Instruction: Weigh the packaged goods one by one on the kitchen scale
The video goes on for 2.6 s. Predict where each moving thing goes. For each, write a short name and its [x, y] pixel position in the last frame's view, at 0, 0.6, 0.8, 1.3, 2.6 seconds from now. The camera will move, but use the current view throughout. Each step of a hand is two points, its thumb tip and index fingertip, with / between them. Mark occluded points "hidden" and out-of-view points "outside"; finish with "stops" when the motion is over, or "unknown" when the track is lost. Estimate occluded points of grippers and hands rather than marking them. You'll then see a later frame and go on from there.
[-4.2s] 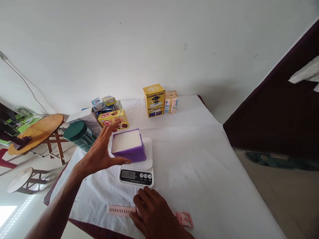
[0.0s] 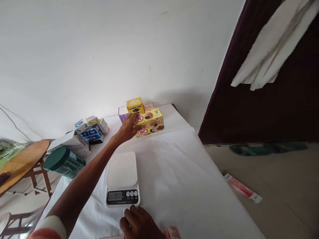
dark green lidded tub: [65, 163] [65, 163] [65, 163] [65, 165] [105, 164]
left hand: [142, 125]/[141, 119] [148, 125]/[145, 113] [127, 149]/[123, 135] [74, 160]/[38, 162] [113, 172]/[86, 147]
right hand: [115, 227]/[124, 226] [119, 231]/[124, 228] [120, 233]/[122, 229] unknown

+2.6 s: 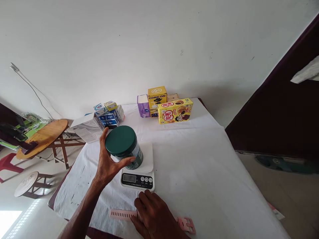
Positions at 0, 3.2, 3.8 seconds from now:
dark green lidded tub: [125, 147] [178, 118] [178, 118]
large white printed box: [87, 127] [92, 131] [102, 136]
left hand: [133, 156]/[108, 129] [88, 138]/[88, 129] [96, 147]/[93, 137]

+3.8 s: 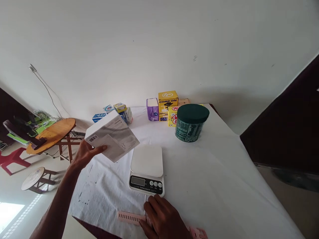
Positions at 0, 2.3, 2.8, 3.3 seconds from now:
large white printed box: [113, 136] [159, 116] stops
left hand: [108, 147]/[104, 136] [109, 122]/[102, 112] [118, 116]/[111, 103] [112, 113]/[104, 105]

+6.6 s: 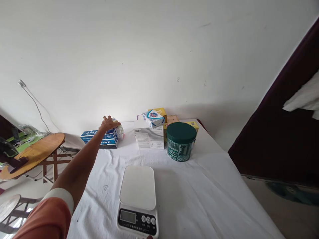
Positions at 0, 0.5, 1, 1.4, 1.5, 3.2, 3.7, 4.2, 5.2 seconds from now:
yellow and white soap box: [115, 123] [111, 144] [124, 198] [122, 199] [122, 198] [179, 126] stops
long blue toothpaste box: [97, 135] [97, 135] [97, 135] [97, 135] [97, 135] [97, 135] [98, 136] [96, 138] [134, 183]
left hand: [121, 124]/[113, 118] [119, 155]/[113, 134] [130, 232]/[128, 177] [120, 223]/[124, 173] [121, 219]/[131, 179] [124, 165]/[120, 149] [100, 145]/[100, 130] [95, 144]/[94, 136] [128, 198]/[135, 169]

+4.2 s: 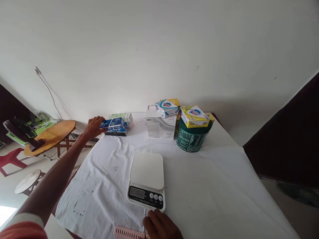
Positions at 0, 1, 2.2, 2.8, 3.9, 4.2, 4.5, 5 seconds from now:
long blue toothpaste box: [109, 124] [146, 165] [258, 222] [266, 238] stops
left hand: [107, 130]/[106, 122] [139, 178]/[147, 154] [240, 217]/[250, 208] [184, 193]/[191, 167] [150, 168]/[147, 152] [143, 153]/[141, 146] [146, 163]/[145, 149] [116, 136]/[119, 124]

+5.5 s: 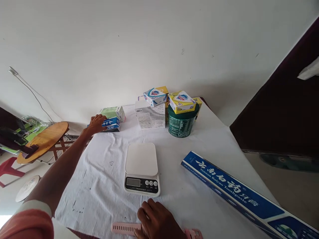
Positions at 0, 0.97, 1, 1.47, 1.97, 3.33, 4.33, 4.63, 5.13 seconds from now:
long blue toothpaste box: [105, 123] [146, 164] [145, 162] [145, 162] [164, 162] hidden hidden [157, 178] [157, 178]
light green and white box: [111, 112] [111, 112] [111, 112] [111, 112] [111, 112] [111, 112] [109, 117] [134, 147] [135, 158]
left hand: [106, 128]/[107, 121] [148, 173]/[151, 145] [144, 166]/[145, 141] [110, 140]/[112, 141] [113, 144]/[116, 146] [118, 150]/[120, 148] stops
right hand: [132, 226]/[139, 218] [130, 232]/[138, 221] [129, 232]/[137, 220] [120, 185]/[122, 167] [146, 165]/[149, 148] [133, 137]/[135, 123] [110, 122]/[111, 114] [134, 151]/[134, 140] [139, 167]/[138, 147]

